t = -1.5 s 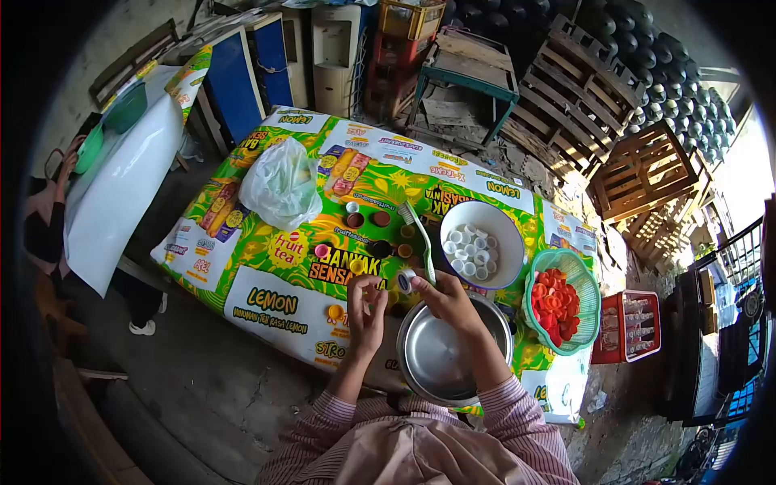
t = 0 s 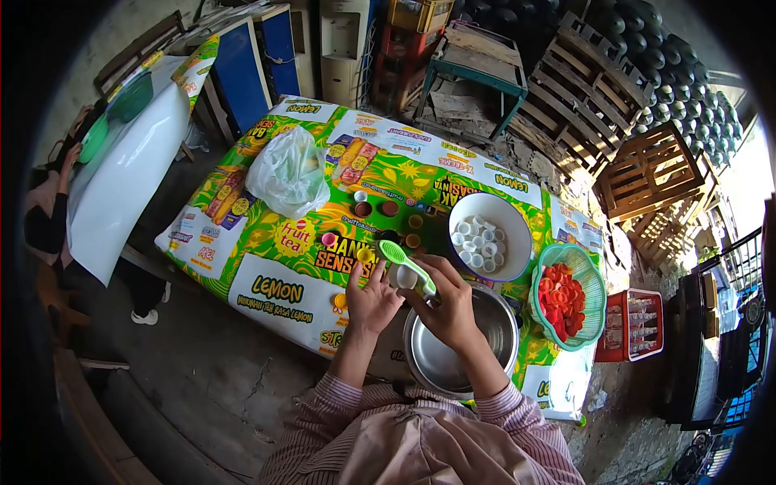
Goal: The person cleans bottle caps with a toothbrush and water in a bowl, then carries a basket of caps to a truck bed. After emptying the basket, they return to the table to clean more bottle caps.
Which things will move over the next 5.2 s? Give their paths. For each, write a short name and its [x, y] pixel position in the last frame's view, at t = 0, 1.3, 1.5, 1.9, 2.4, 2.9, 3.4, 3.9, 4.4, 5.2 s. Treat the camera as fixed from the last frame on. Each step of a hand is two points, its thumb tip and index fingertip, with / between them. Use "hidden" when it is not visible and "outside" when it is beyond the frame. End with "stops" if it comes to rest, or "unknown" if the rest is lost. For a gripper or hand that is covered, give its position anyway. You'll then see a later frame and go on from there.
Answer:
green and white toothbrush: [411, 266] [454, 233] [508, 291] [461, 270] [468, 251] [455, 241] [442, 252] [447, 253] stops
white bottle cap with blue top: [403, 276] [427, 284] [425, 284] [427, 288] [425, 285] [425, 280] [425, 279] [434, 291] [433, 290] [432, 285]
larger plain white bottle cap: [403, 276] [428, 285] [427, 285] [430, 290] [429, 287] [430, 282] [430, 281] hidden hidden hidden
left hand: [355, 263]/[388, 251] [436, 298]/[422, 264] [434, 296]/[417, 269] [433, 300]/[418, 279] [437, 299]/[418, 276] [434, 291]/[419, 274] [429, 292]/[419, 270] [441, 304]/[436, 280] [434, 302]/[434, 279] [429, 302]/[432, 269]
right hand: [406, 292]/[411, 260] [448, 281]/[430, 288] [450, 303]/[459, 284] [424, 319]/[447, 289] [426, 314]/[444, 288] [435, 300]/[450, 275] [431, 303]/[447, 278] [433, 309]/[452, 280] [432, 310]/[451, 280] [431, 297]/[451, 274]

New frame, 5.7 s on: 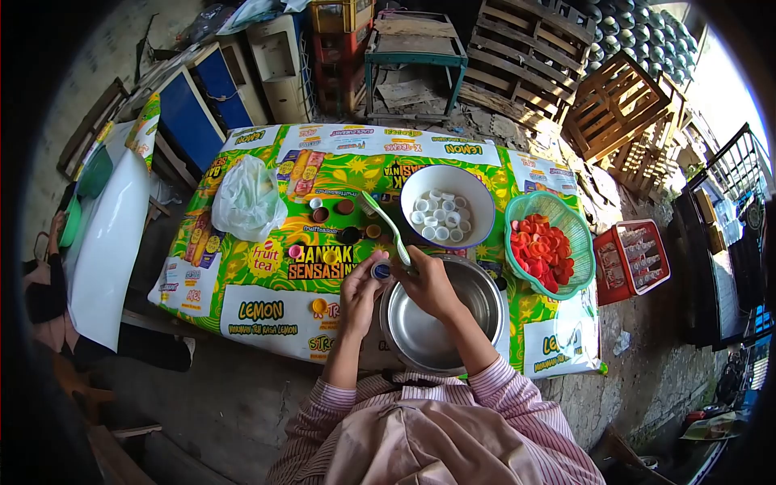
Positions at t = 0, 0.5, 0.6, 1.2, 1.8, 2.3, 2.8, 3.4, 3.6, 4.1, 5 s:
green and white toothbrush: [392, 228] [411, 234] [427, 233] [519, 263] [493, 257] [548, 302] [551, 333] [537, 342] [494, 333] [488, 319] [478, 316]
white bottle cap with blue top: [382, 270] [399, 276] [406, 275] hidden hidden [336, 233] stops
larger plain white bottle cap: hidden hidden hidden [348, 254] [342, 227] [444, 303] [447, 310] [450, 310] [451, 308] [453, 297] [448, 309]
left hand: [377, 273]/[379, 251] [395, 281]/[397, 256] [405, 284]/[401, 250] [352, 261]/[341, 230] [333, 229]/[341, 212] [444, 313]/[449, 290] [442, 318]/[457, 301] [448, 321]/[454, 292] [447, 319]/[447, 282] [449, 309]/[456, 288] [438, 296]/[448, 306]
right hand: [395, 269]/[401, 262] [411, 273]/[406, 261] [423, 273]/[419, 258] [480, 290]/[478, 278] [466, 285]/[464, 272] [531, 328]/[530, 312] [532, 358]/[530, 342] [521, 364]/[519, 348] [496, 363]/[502, 343] [497, 354]/[500, 327] [507, 343]/[495, 317]

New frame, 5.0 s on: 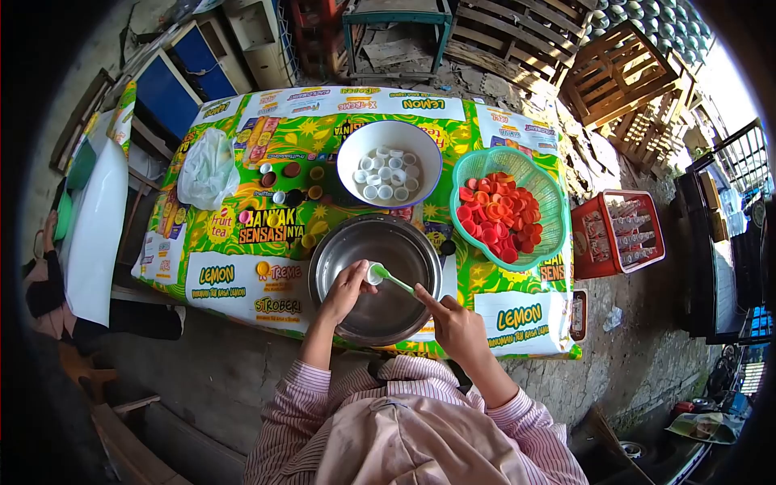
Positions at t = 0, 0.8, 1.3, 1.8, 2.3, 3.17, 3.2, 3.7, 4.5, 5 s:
larger plain white bottle cap: [375, 274] [384, 263] [383, 263] [372, 267] [363, 267] [369, 267] [368, 268] [368, 268] [362, 263] [343, 168]
left hand: [361, 260]/[377, 270] [379, 263]/[385, 253] [379, 266]/[383, 254] [359, 265]/[368, 263] [349, 265]/[364, 257] [352, 271]/[376, 265] [352, 271]/[376, 265] [352, 271]/[374, 262] [368, 271]/[363, 252] [350, 177]/[339, 154]
right hand: [436, 316]/[418, 286] [423, 324]/[411, 301] [422, 330]/[416, 300] [430, 323]/[423, 293] [419, 322]/[409, 294] [420, 316]/[415, 287] [422, 313]/[417, 284] [422, 310]/[418, 281] [420, 320]/[421, 292] [411, 333]/[418, 307]

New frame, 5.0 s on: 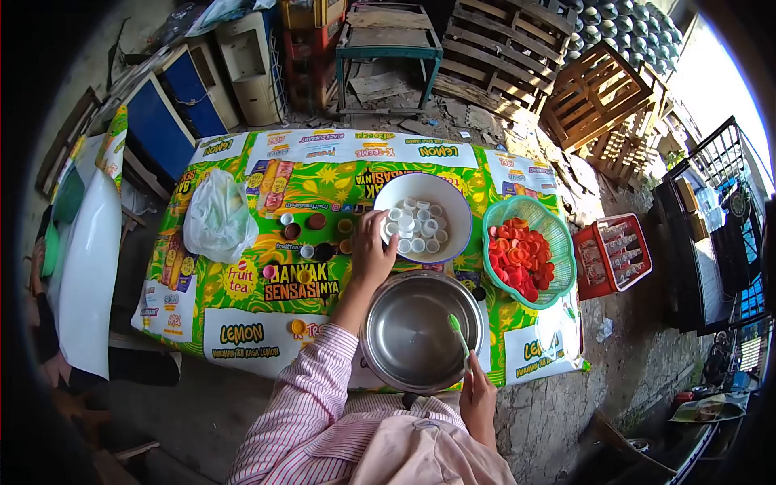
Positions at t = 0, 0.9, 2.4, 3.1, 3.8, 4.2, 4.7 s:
green and white toothbrush: [463, 344] [474, 328] [458, 348] [458, 346] [459, 334] stops
white bottle cap with blue top: [307, 251] [402, 301] [429, 338] [429, 331] [431, 332] [424, 331] [425, 329]
left hand: [397, 236]/[388, 213] [402, 312]/[400, 291] [430, 347]/[412, 302] [428, 340]/[429, 320] [425, 341]/[422, 323] [424, 332]/[422, 323] [423, 333]/[421, 318]
right hand: [468, 376]/[473, 353] [483, 363]/[486, 339] [478, 373]/[474, 352] [472, 377]/[466, 356] [473, 364]/[473, 340] stops

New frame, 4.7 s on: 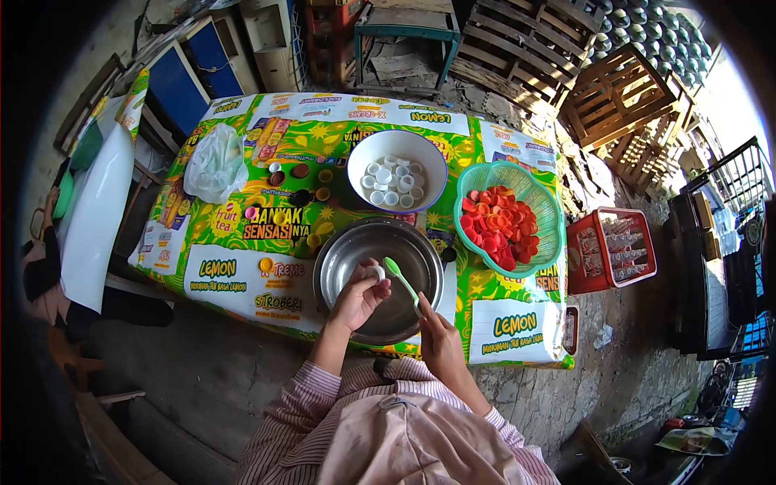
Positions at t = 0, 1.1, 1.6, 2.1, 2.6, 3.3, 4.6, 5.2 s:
green and white toothbrush: [406, 285] [414, 289] [409, 284] [392, 289] [398, 283] [399, 294] [419, 214] [406, 216]
white bottle cap with blue top: [377, 274] [378, 276] [379, 276] [374, 275] [374, 276] [375, 278] [413, 251] [408, 195]
left hand: [374, 278]/[374, 262] [378, 277]/[378, 266] [376, 281]/[382, 271] [378, 278]/[390, 271] [375, 271]/[381, 276] [377, 277]/[382, 288] [360, 300]/[369, 288] [268, 169]/[271, 162]
right hand: [422, 324]/[422, 295] [433, 327]/[432, 299] [426, 323]/[425, 294] [415, 326]/[411, 298] [411, 322]/[411, 294] [418, 332]/[421, 301] [394, 249]/[409, 243] [390, 247]/[408, 227]

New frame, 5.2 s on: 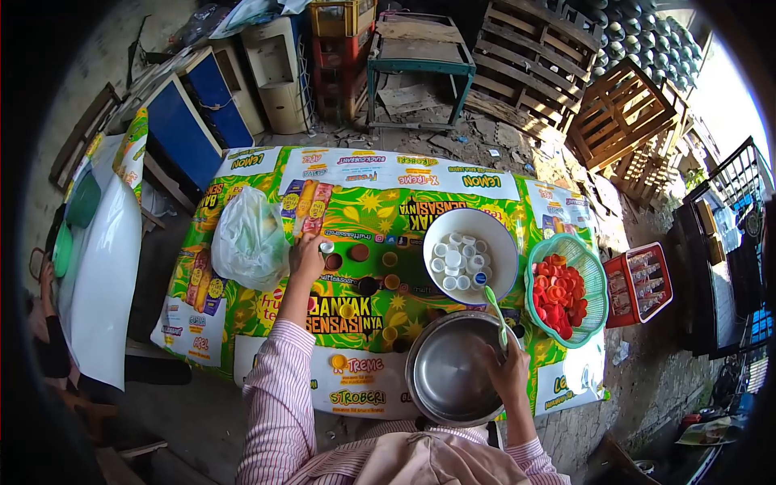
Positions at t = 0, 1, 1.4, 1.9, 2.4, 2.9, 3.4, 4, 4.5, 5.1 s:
green and white toothbrush: [500, 318] [554, 365] [556, 378] [556, 383] [554, 383] [551, 383] [515, 384] [512, 383] [506, 373] [507, 375]
white bottle cap with blue top: [326, 247] [464, 367] [469, 367] [471, 363] [465, 360] [470, 364] [487, 369] [492, 373] [484, 370] [480, 373]
left hand: [320, 251]/[322, 242] [466, 375]/[467, 367] [470, 373]/[470, 364] [469, 372]/[473, 364] [469, 367]/[471, 352] [471, 371]/[477, 348] [486, 378]/[473, 335] [488, 380]/[476, 341] [481, 376]/[461, 342] [479, 377]/[462, 345]
right hand: [487, 349]/[503, 328] [533, 392]/[545, 373] [538, 405]/[549, 385] [539, 411]/[549, 391] unknown

